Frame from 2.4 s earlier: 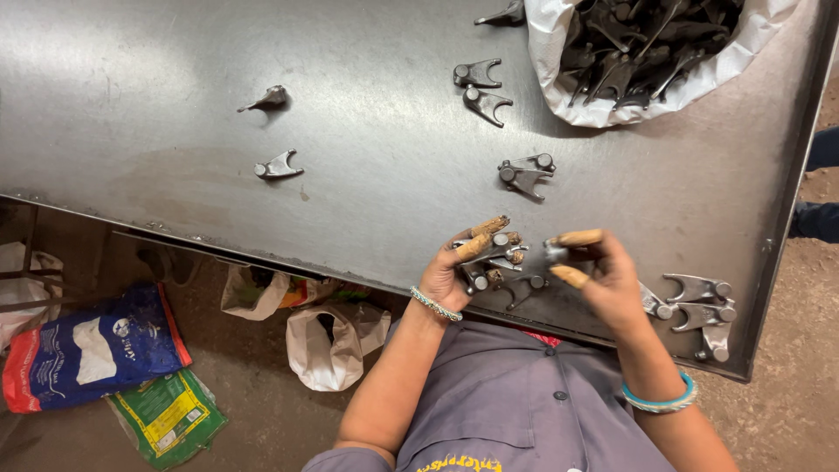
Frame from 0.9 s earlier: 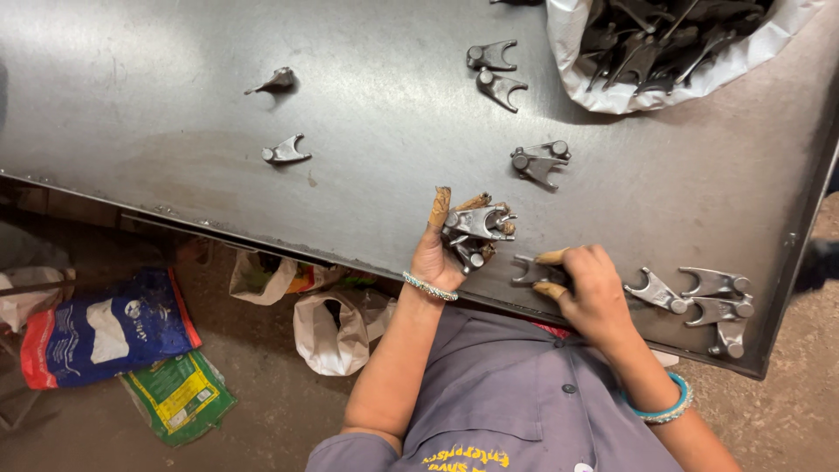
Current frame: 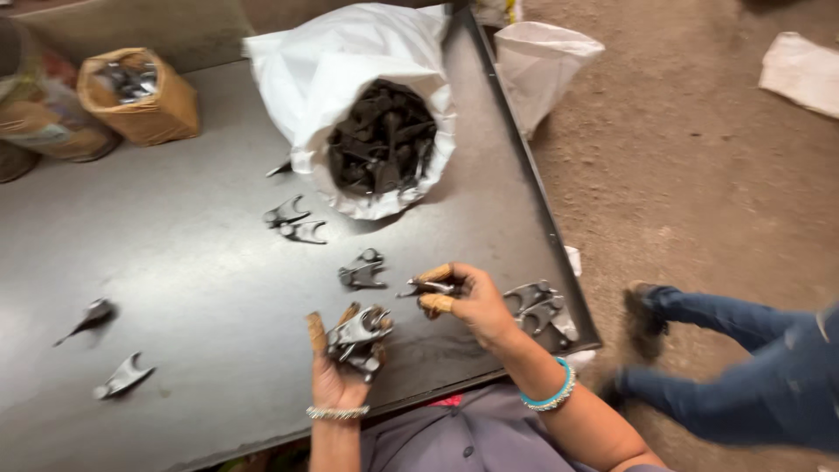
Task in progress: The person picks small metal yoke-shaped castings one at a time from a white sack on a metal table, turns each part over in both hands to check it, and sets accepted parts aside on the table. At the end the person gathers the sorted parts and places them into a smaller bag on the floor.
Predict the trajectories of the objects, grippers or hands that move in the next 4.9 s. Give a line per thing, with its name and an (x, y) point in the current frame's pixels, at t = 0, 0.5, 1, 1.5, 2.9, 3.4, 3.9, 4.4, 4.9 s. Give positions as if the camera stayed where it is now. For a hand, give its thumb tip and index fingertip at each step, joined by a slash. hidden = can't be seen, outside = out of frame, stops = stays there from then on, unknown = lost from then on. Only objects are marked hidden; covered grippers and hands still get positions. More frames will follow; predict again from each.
bunch of metal yoke castings: (357, 346) (403, 218) hidden hidden hidden hidden hidden hidden hidden
metal yoke casting: (361, 326) (398, 200) hidden hidden hidden hidden hidden hidden hidden
metal yoke casting: (430, 287) (470, 256) (462, 252) (456, 249) (440, 275) (447, 289) (441, 294) (363, 327) (284, 324)
metal yoke casting: (125, 378) (125, 378) (125, 378) (125, 378) (246, 179) (321, 242) (370, 290) stops
metal yoke casting: (286, 212) (286, 212) (286, 212) (286, 212) (286, 212) (357, 263) (389, 287) stops
metal yoke casting: (303, 232) (303, 232) (303, 232) (303, 232) (303, 232) (370, 266) (409, 284) stops
metal yoke casting: (281, 168) (281, 168) (281, 168) (281, 168) (281, 168) (281, 168) (281, 168) (281, 168) (329, 207)
left hand: (313, 320)/(359, 305) (355, 187)/(391, 179) (353, 96)/(367, 90) (220, 324)/(111, 335) (306, 186)/(295, 163) (359, 251)/(359, 232) (386, 330)/(373, 303) (332, 290)/(347, 284) (239, 296)/(282, 269)
right hand: (430, 299)/(426, 281) (484, 258)/(483, 243) unknown

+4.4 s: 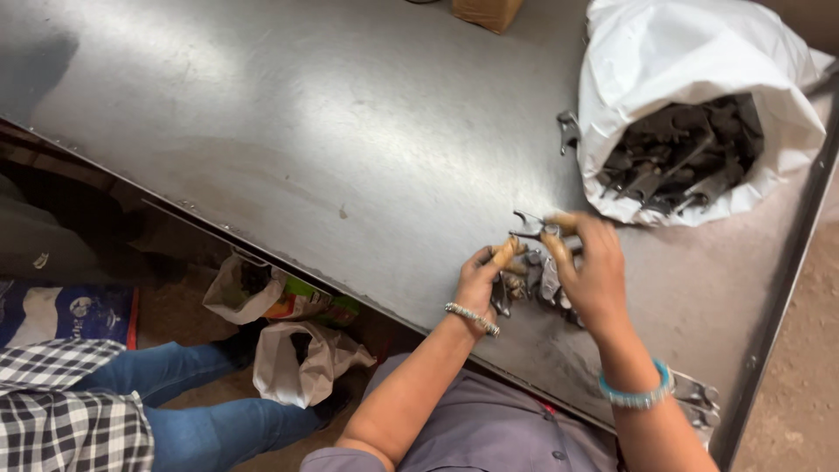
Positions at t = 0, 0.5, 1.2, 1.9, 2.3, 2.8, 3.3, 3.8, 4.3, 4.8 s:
metal yoke casting: (501, 294) (455, 242) (485, 296) (515, 348) (515, 353) (509, 348) (490, 328) (506, 332) (520, 347) (515, 338)
metal yoke casting: (568, 131) (583, 190) (608, 286) (589, 333) (577, 326) (540, 336) (507, 319) (521, 323) (533, 336) (527, 324)
metal yoke casting: (553, 255) (553, 255) (553, 255) (553, 255) (553, 255) (553, 255) (583, 324) (619, 341) (613, 344) (688, 342)
left hand: (505, 246)/(516, 250) (451, 196)/(484, 199) (530, 254)/(532, 243) (551, 306)/(559, 325) (549, 311)/(559, 335) (518, 294)/(548, 321) (499, 278)/(515, 278) (520, 283)/(533, 282) (538, 300)/(548, 310) (536, 292)/(551, 290)
right hand: (547, 242)/(557, 224) (554, 139)/(561, 130) (614, 295)/(635, 266) (613, 350)/(629, 313) (603, 340)/(594, 323) (562, 358)/(582, 339) (592, 346)/(589, 321) (641, 353)/(643, 324) (636, 352)/(635, 324) (703, 339)/(710, 320)

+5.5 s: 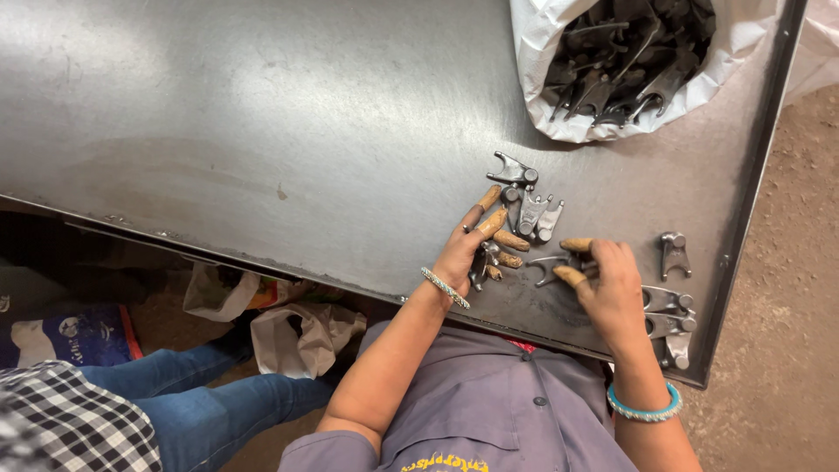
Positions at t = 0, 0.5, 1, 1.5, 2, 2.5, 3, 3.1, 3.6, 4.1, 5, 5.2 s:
metal yoke casting: (478, 267) (478, 272) (489, 284) (490, 299) (472, 277) (485, 292) (492, 299) hidden hidden hidden hidden hidden
metal yoke casting: (530, 212) (530, 212) (530, 212) (530, 212) (530, 212) (530, 212) (530, 212) (530, 212) (539, 231) (558, 263) (625, 297) (625, 301)
metal yoke casting: (548, 220) (548, 220) (548, 220) (548, 220) (546, 257) (582, 272) (512, 271) (496, 288) (471, 271) (491, 294) (586, 156) hidden
metal yoke casting: (488, 253) (488, 259) (495, 270) hidden hidden hidden hidden hidden hidden hidden hidden hidden
metal yoke casting: (552, 269) (556, 275) (583, 270) (494, 265) (476, 248) (496, 262) (491, 266) (486, 262) (467, 241) (494, 263) (573, 140) hidden
left hand: (498, 217)/(501, 193) (499, 227)/(499, 198) (502, 238)/(510, 223) (489, 228)/(535, 255) (468, 216)/(501, 207) (492, 236)/(517, 222) (481, 244)/(513, 253) (475, 240)/(502, 250) (468, 204)/(507, 199) (501, 227)/(537, 224) (546, 93)/(610, 115) outside
right hand: (558, 270)/(571, 244) (554, 291)/(571, 269) (599, 274)/(586, 262) (556, 260)/(567, 241) (541, 273)/(566, 265) (604, 271)/(596, 267) (548, 282)/(554, 264) (550, 262)/(556, 246) (557, 250)/(554, 230) (601, 270)/(612, 239) (651, 283)/(634, 253) (661, 285)/(646, 258)

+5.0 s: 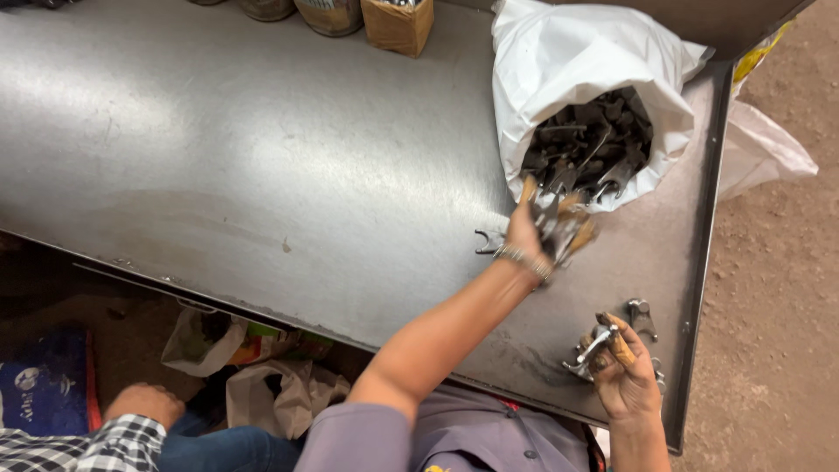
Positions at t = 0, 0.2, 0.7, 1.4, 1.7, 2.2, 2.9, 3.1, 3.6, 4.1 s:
metal yoke casting: (593, 349) (596, 354) (578, 343) (556, 319) (558, 298) (505, 252) (456, 261) (410, 276) (225, 319) (188, 319)
metal yoke casting: hidden hidden (556, 172) (508, 240) (490, 248) (344, 205) (412, 238) (416, 270) (246, 316) (195, 321)
left hand: (525, 177)/(579, 197) (587, 82)/(619, 91) (553, 143)/(564, 142) (518, 228)/(524, 225) (499, 236)/(500, 228) (343, 198)/(339, 184) (396, 207)/(415, 206) (394, 235)/(435, 232) (183, 300)/(234, 271) (120, 327)/(159, 317)
right hand: (623, 347)/(607, 319) (633, 350)/(619, 324) (601, 340)/(590, 316) (581, 326)/(581, 302) (573, 278)/(575, 258) (486, 227)/(488, 215) (466, 241)/(474, 234) (416, 268)/(426, 249) (385, 270)/(388, 260) (462, 243)/(461, 236)

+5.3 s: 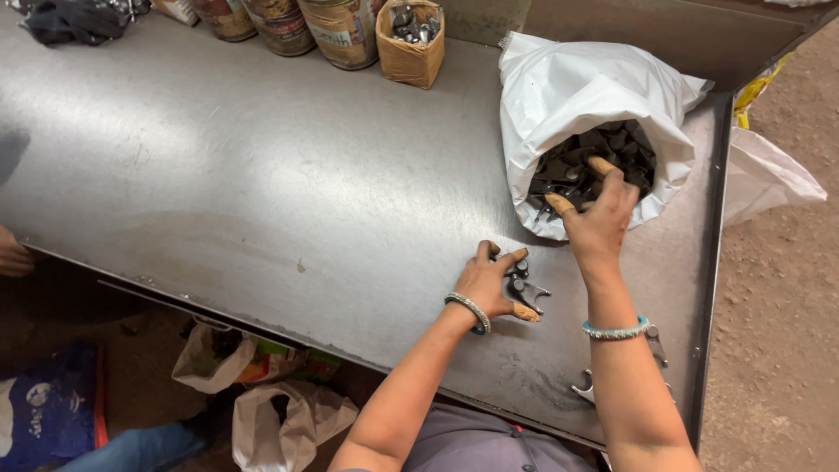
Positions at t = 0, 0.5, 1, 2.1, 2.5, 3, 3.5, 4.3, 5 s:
metal yoke casting: (516, 267) (516, 306) (514, 321) (442, 320) (447, 318) (465, 326) (472, 333) (457, 331) (485, 363)
metal yoke casting: (527, 292) (535, 324) (535, 339) hidden hidden (528, 349) (528, 349) (531, 353) (562, 355)
metal yoke casting: hidden hidden (576, 253) (505, 320) (506, 321) (538, 329) (567, 340) (468, 325) (493, 365)
left hand: (524, 313)/(523, 252) (517, 336)/(525, 290) (520, 359)/(523, 304) (437, 289)/(459, 297) (443, 291)/(461, 294) (466, 300)/(482, 303) (473, 307)/(488, 308) (455, 300)/(473, 298) (498, 330)/(520, 337)
right hand: (548, 200)/(594, 165) (550, 190)/(568, 164) (575, 269)/(615, 257) (502, 342)/(523, 309) (503, 331)/(526, 312) (543, 346)/(566, 326) (577, 345)/(567, 341) (531, 367)/(533, 341) (584, 361)/(585, 333)

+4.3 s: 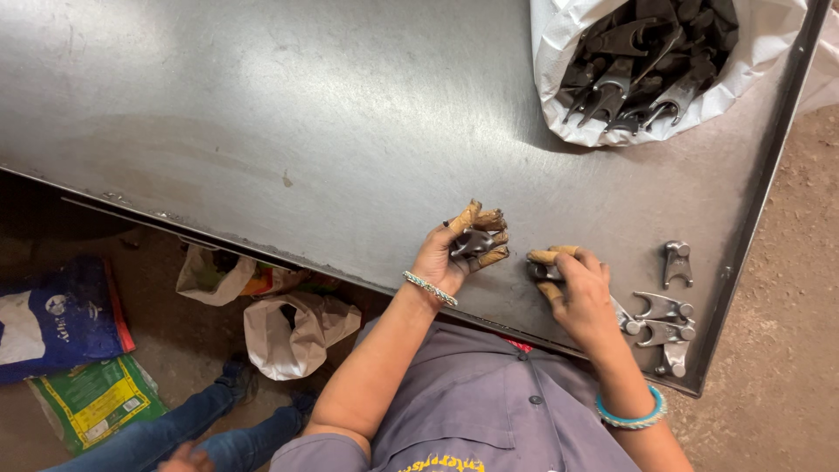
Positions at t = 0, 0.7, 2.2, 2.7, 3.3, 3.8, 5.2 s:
metal yoke casting: (464, 249) (494, 283) (494, 285) (479, 270) (501, 268) (511, 278) (435, 217)
metal yoke casting: (545, 271) (579, 274) (582, 274) (660, 121) hidden hidden hidden
metal yoke casting: (477, 243) (504, 286) (505, 288) (489, 273) (509, 273) (519, 283) (441, 215)
metal yoke casting: (624, 319) (624, 319) (624, 319) (624, 319) (624, 319) (622, 311) (423, 206)
left hand: (463, 215)/(484, 212) (512, 249)/(535, 256) (521, 248)/(544, 259) (498, 230)/(527, 240) (516, 230)/(547, 243) (527, 242)/(559, 256) (403, 170)/(456, 175)
right hand: (544, 286)/(549, 259) (604, 281)/(607, 250) (579, 274)/(591, 250) (647, 110)/(663, 86) (607, 329)/(634, 292) (595, 322)/(644, 308) unknown

